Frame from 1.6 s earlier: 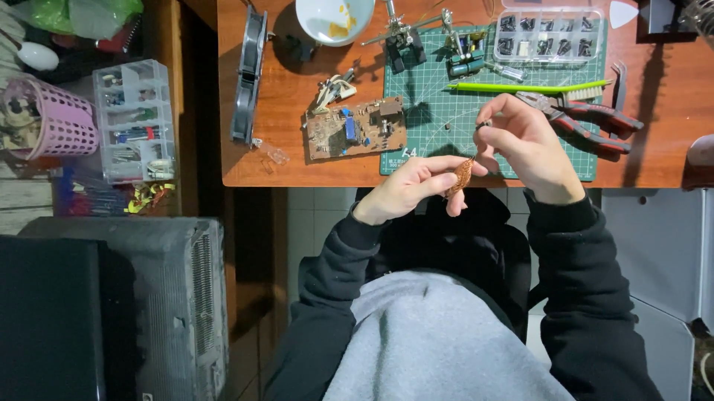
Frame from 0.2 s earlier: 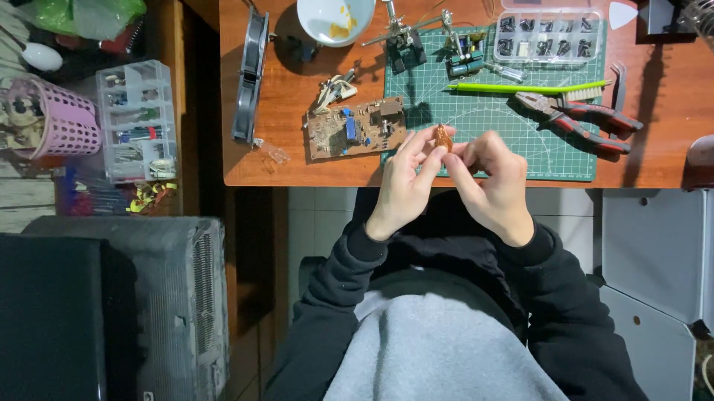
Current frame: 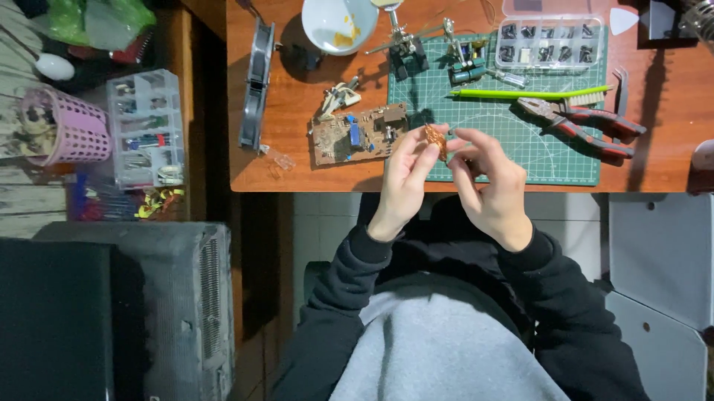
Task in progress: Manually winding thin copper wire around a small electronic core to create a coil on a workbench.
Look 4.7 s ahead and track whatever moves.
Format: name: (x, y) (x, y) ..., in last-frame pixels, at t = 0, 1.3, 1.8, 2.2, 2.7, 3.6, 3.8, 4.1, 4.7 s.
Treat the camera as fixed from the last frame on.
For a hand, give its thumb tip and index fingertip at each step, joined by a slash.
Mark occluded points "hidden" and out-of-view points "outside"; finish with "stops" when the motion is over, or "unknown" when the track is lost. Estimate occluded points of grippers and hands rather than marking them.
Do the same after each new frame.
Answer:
copper wire coil bundle: (436, 140) (432, 137) (431, 136) (444, 141) (459, 179) (461, 179) (463, 182) (469, 191) (454, 166)
small dark electronic core: hidden hidden hidden hidden (490, 162) (527, 125) (521, 121) (503, 120) hidden
left hand: (439, 146)/(451, 124) (433, 141)/(439, 129) (432, 139)/(432, 133) (446, 145)/(446, 134) (469, 175)/(478, 164) (456, 182)/(476, 177) (460, 186)/(481, 180) (467, 196)/(486, 188) (454, 188)/(461, 185)
right hand: (458, 155)/(458, 131) (446, 174)/(452, 167) (429, 182)/(427, 184) (434, 196)/(442, 204) (470, 167)/(469, 164) (508, 133)/(513, 141) (501, 127)/(505, 134) (483, 132)/(487, 133) (447, 180)/(450, 181)

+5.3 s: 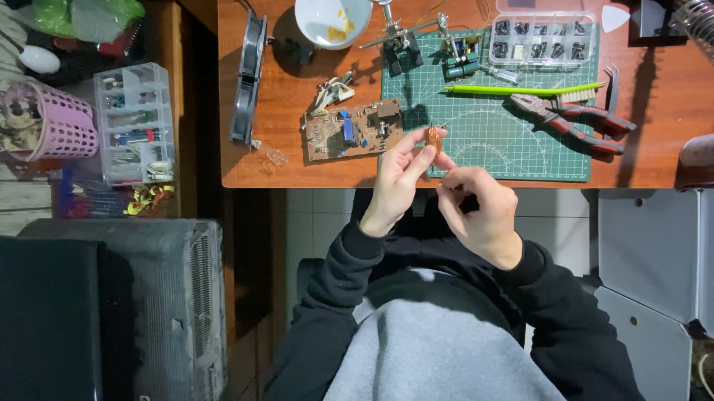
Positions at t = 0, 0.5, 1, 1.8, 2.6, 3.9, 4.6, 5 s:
copper wire coil bundle: (434, 140) (421, 138) (418, 140) (420, 139) (442, 157) (456, 174) (436, 140) (430, 136)
small dark electronic core: hidden hidden hidden hidden hidden (470, 146) (455, 160) (465, 160)
left hand: (433, 148)/(447, 131) (414, 141)/(429, 125) (412, 144)/(424, 128) (420, 143)/(423, 128) (444, 167)/(448, 147) (455, 184)/(443, 190) (431, 152)/(433, 129) (432, 145)/(435, 121)
right hand: (449, 182)/(447, 186) (447, 176)/(438, 177) (438, 172)/(443, 182) (439, 179)/(447, 195) (451, 183)/(459, 189) (444, 149)/(463, 146) (444, 146)/(442, 149) (455, 152)/(451, 146)

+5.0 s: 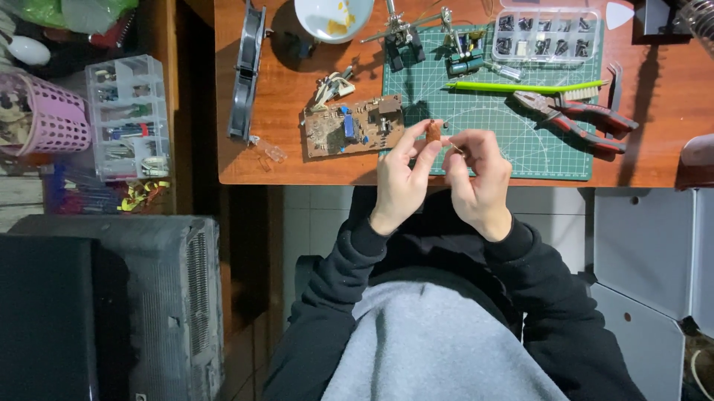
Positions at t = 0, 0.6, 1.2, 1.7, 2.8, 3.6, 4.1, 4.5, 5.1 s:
copper wire coil bundle: (433, 134) (430, 132) (431, 135) (439, 141) (459, 161) (458, 168) (452, 164) (445, 133) (435, 126)
small dark electronic core: (467, 158) hidden hidden hidden hidden hidden (474, 146) (471, 150) (468, 141)
left hand: (435, 143)/(438, 118) (429, 136)/(441, 118) (423, 137)/(435, 121) (444, 144)/(443, 129) (458, 173)/(469, 148) (451, 173)/(472, 156) (443, 171)/(454, 168) (437, 146)/(451, 119) (433, 130)/(445, 108)
right hand: (458, 150)/(454, 143) (445, 158)/(441, 161) (443, 159)/(444, 162) (436, 170)/(449, 177) (469, 154)/(466, 156) (483, 138)/(474, 149) (460, 154)/(460, 147) (458, 144)/(469, 143) (469, 145)/(460, 137)

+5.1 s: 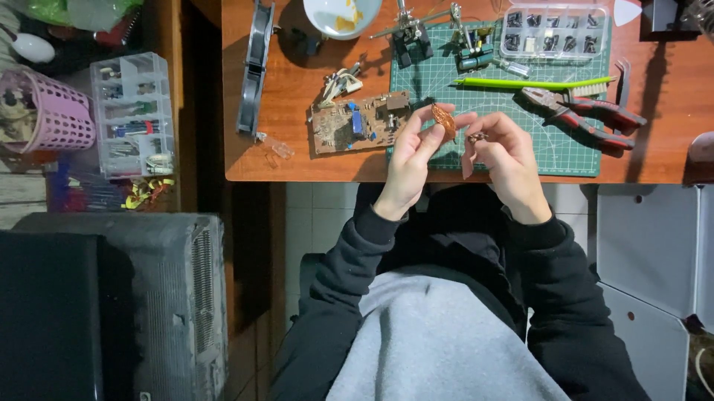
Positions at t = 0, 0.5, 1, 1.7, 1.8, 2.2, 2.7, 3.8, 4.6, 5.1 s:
copper wire coil bundle: (444, 121) (443, 125) (434, 120) (445, 123) (451, 129) (475, 150) (475, 155) (451, 129) (433, 123) (438, 124)
small dark electronic core: (476, 137) hidden hidden hidden hidden hidden (494, 140) (483, 136) hidden hidden
left hand: (442, 125)/(453, 104) (436, 128)/(448, 108) (425, 122)/(437, 104) (444, 132)/(449, 111) (450, 136)/(457, 113) (470, 156)/(488, 135) (468, 159)/(483, 143) (441, 136)/(461, 119) (424, 123)/(437, 104) (430, 124)/(441, 107)
right hand: (477, 141)/(468, 133) (457, 147)/(452, 146) (439, 160)/(446, 167) (442, 157)/(459, 172) (452, 151)/(466, 167) (485, 138)/(492, 162) (491, 119)/(484, 136) (457, 123)/(471, 125) (461, 150)/(463, 167) (444, 161)/(453, 177)

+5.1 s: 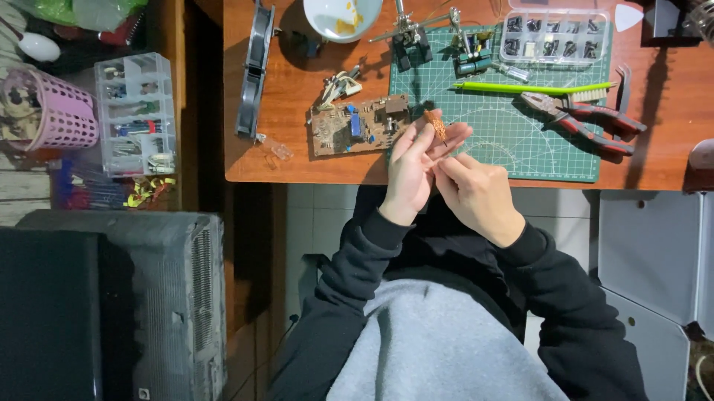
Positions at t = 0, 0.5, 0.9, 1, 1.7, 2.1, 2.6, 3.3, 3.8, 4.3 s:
copper wire coil bundle: (436, 127) (448, 124) (462, 136) (467, 137) (471, 155) (460, 139) (469, 151) (480, 163) (473, 157) (453, 128)
small dark electronic core: hidden hidden (506, 137) (502, 131) hidden hidden (496, 142) (501, 120) (503, 126) hidden
left hand: (429, 127)/(440, 110) (445, 127)/(452, 110) (458, 138)/(475, 125) (462, 144)/(478, 128) (459, 160)/(480, 146) (455, 145)/(471, 128) (460, 161)/(479, 140) (468, 168)/(485, 152) (470, 164)/(482, 149) (449, 137)/(457, 121)
right hand: (442, 164)/(450, 181) (447, 161)/(454, 167) (480, 137)/(487, 144) (479, 134)/(484, 143) (487, 117)/(482, 125) (482, 127)/(461, 130) (480, 148)/(478, 154) (482, 123)/(482, 129) (482, 127)/(486, 135) (471, 142)/(478, 132)

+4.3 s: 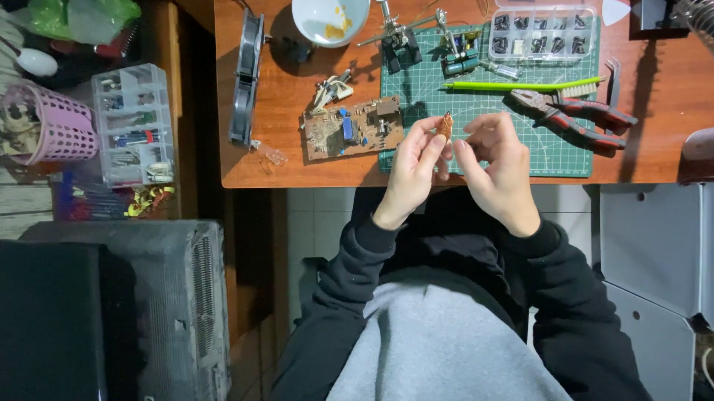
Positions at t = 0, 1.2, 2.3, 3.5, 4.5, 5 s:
copper wire coil bundle: (444, 128) (424, 135) (427, 135) (461, 166) (444, 140) (444, 142)
small dark electronic core: hidden hidden (462, 162) (494, 109) (485, 150) hidden
left hand: (440, 138)/(448, 121) (418, 136)/(432, 121) (429, 140)/(429, 124) (451, 168)/(470, 164) (440, 143)/(455, 127) (438, 141)/(452, 122)
right hand: (461, 141)/(467, 132) (450, 149)/(439, 155) (445, 159)/(454, 165) (477, 116)/(472, 125) (475, 150)/(480, 142) (453, 157)/(456, 164)

